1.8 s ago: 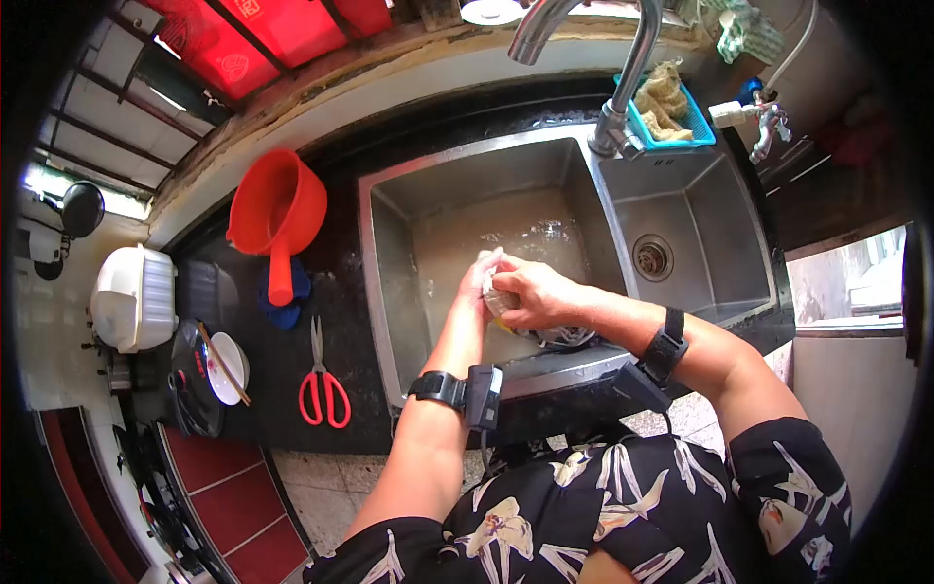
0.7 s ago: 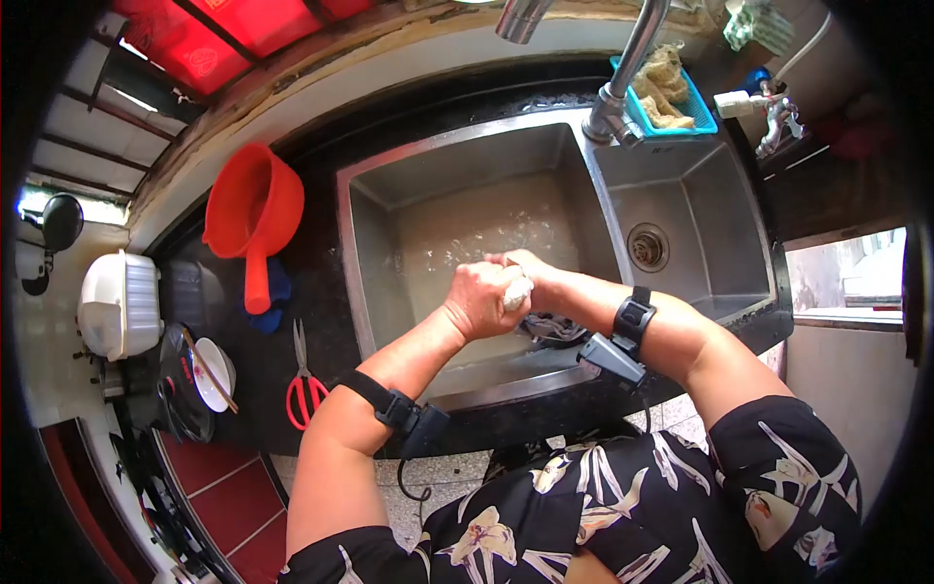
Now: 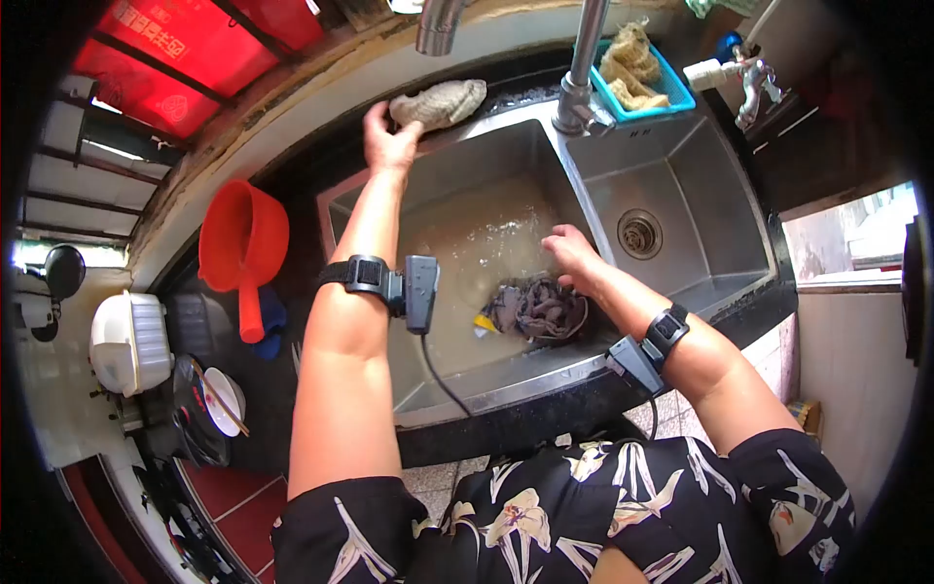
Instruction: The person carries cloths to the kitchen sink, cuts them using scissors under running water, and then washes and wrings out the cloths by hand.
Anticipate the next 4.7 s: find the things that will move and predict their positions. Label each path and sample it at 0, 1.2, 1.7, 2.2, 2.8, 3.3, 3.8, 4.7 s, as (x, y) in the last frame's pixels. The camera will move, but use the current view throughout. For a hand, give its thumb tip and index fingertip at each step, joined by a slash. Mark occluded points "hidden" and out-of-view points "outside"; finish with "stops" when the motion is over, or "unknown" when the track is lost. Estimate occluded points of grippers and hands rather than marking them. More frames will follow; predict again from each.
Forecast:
dark blue patterned cloth with yellow trim: (534, 310) (460, 292) (405, 263) (450, 259) (489, 239) (497, 250) (462, 247) (490, 266)
left hand: (426, 130)/(405, 113) (426, 235)/(423, 246) (340, 190)/(365, 194) (425, 270)/(397, 261) (480, 216)/(478, 222) (496, 239)/(489, 247) (428, 236)/(420, 241) (463, 274)/(464, 250)
right hand: (540, 245)/(550, 232) (497, 278)/(501, 247) (495, 241)/(494, 239) (497, 225)/(513, 197) (497, 220)/(488, 225) (524, 220)/(500, 248) (502, 235)/(499, 255) (480, 303)/(481, 294)

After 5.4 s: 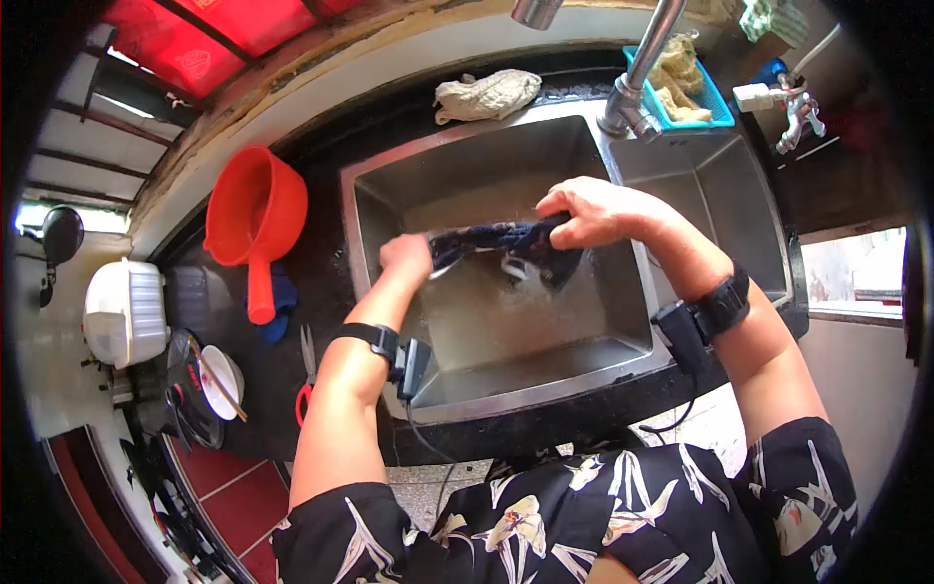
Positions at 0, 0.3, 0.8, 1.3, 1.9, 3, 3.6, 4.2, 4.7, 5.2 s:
dark blue patterned cloth with yellow trim: (505, 244) (490, 255) (556, 248) (498, 254) (510, 250) (595, 226) (598, 242) (586, 253) (601, 254) (591, 243)
round metal sink stopper: hidden hidden hidden hidden hidden hidden (517, 280) (420, 134) (392, 135) (392, 135)
left hand: (428, 257)/(425, 252) (451, 279)/(429, 254) (572, 236)/(560, 246) (475, 246)/(467, 219) (500, 270)/(491, 252) (492, 266)/(484, 258) (512, 286)/(506, 278) (425, 146)/(416, 142) (631, 143)/(655, 109) (596, 283)/(586, 217)
right hand: (562, 241)/(553, 226) (564, 233)/(564, 213) (549, 222)/(530, 241) (525, 256)/(533, 254) (594, 235)/(585, 236) (587, 237)/(593, 200) (605, 249)/(613, 227) (601, 256)/(611, 226) (601, 260)/(612, 228) (587, 257)/(603, 234)

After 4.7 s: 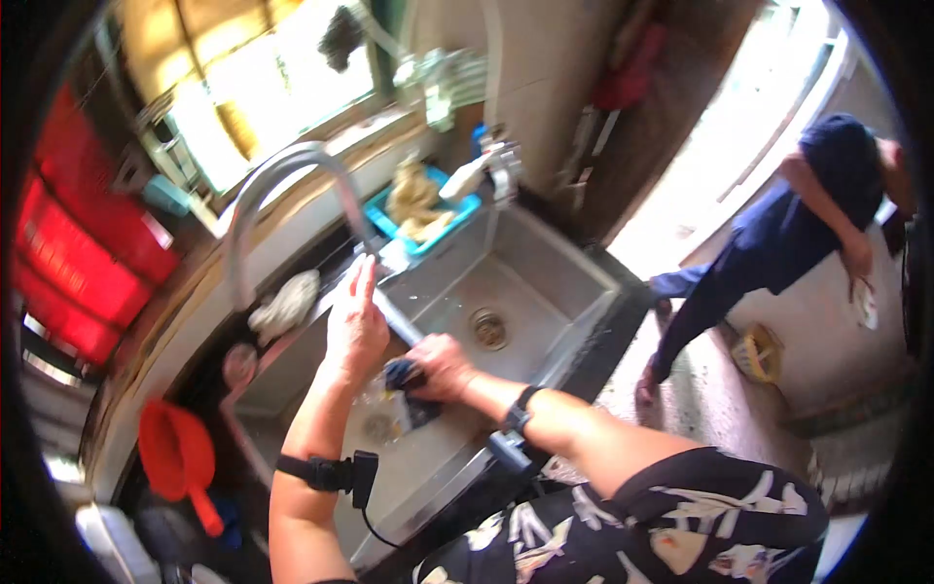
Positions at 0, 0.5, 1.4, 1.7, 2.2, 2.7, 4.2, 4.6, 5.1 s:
dark blue patterned cloth with yellow trim: (410, 385) (396, 383) (300, 540) (311, 545) (299, 429) (323, 407) (314, 432) (318, 436) (381, 434)
left hand: (368, 306)/(370, 272) (404, 413)/(376, 371) (298, 543)/(270, 535) (298, 540)/(272, 531) (275, 401)/(245, 379) (304, 399)/(286, 392) (294, 432)/(305, 417) (286, 466)/(301, 432) (371, 430)/(374, 416)
right hand: (413, 389)/(406, 363) (400, 394)/(401, 371) (329, 407)/(314, 412) (306, 408)/(303, 413) (322, 413)/(296, 373) (346, 424)/(325, 378) (383, 277)/(384, 295) (344, 373)/(312, 404) (340, 407)/(341, 401)

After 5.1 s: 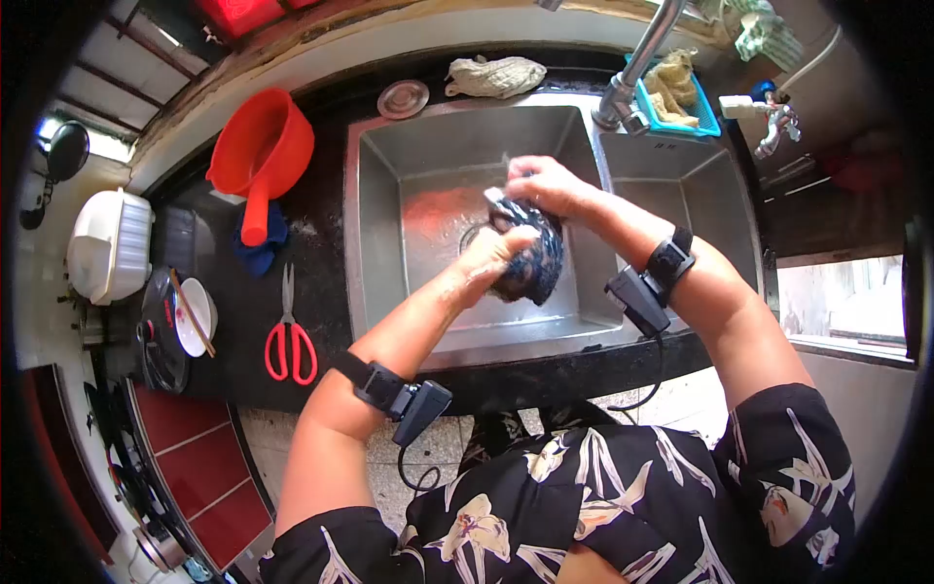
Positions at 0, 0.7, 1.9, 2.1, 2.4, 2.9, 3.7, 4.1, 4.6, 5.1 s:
beige cloth: (495, 76) (495, 76) (495, 76) (495, 76) (495, 76) (501, 109) (592, 135) (605, 148) stops
dark blue patterned cloth with yellow trim: (528, 248) (524, 199) (553, 234) (530, 246) (519, 182) (533, 175) (624, 205) (627, 214) stops
round metal sink stopper: (403, 99) (403, 99) (403, 99) (403, 99) (403, 99) (401, 113) outside outside hidden hidden
chrome gooseneck faucet: (655, 32) (655, 32) (655, 32) (655, 32) (655, 32) (655, 32) outside (674, 16) (667, 33) (668, 50)
left hand: (532, 235)/(533, 227) (472, 184)/(520, 197) (569, 306)/(574, 292) (553, 304)/(561, 290) (461, 112)/(454, 84) (404, 130)/(399, 114) outside outside outside outside
right hand: (506, 194)/(508, 190) (542, 161)/(556, 161) (524, 232)/(522, 236) (514, 244)/(513, 253) (519, 130)/(529, 105) (526, 126)/(528, 107) (618, 147)/(618, 120) (625, 160)/(624, 129) stops

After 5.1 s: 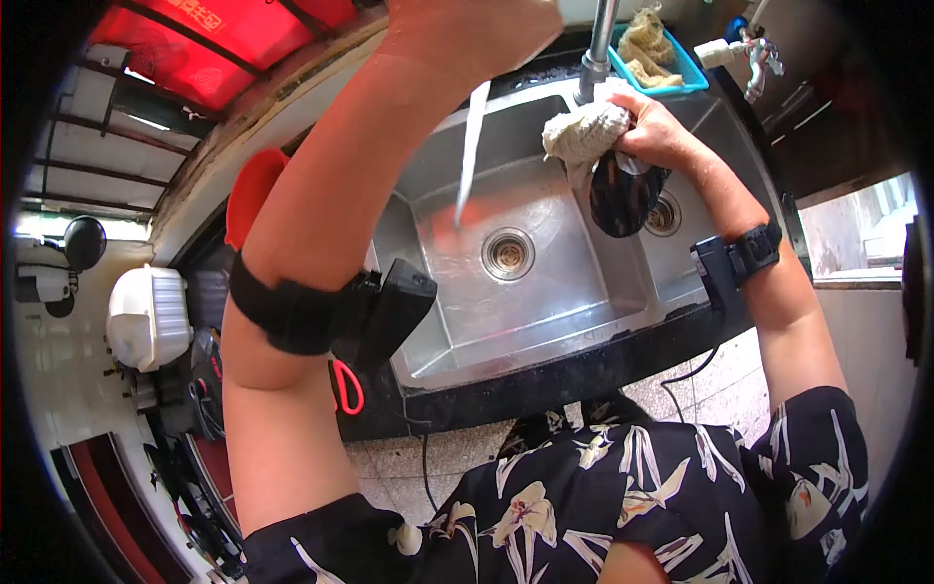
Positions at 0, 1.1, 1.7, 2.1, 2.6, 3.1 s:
beige cloth: (585, 133) (583, 141) (573, 146) (548, 169) (469, 244) (469, 244)
dark blue patterned cloth with yellow trim: (625, 194) (622, 199) (620, 200) (602, 225) (502, 212) (502, 212)
chrome gooseneck faucet: (603, 22) outside stops
left hand: outside (523, 282)/(522, 274) (503, 290)/(516, 260) (514, 288)/(524, 257) (498, 204)/(517, 218) (520, 209)/(550, 208)
right hand: (608, 139)/(599, 108) (606, 146)/(595, 110) (602, 146)/(593, 116) (572, 181)/(553, 139) (526, 194)/(521, 214) (524, 212)/(532, 205)

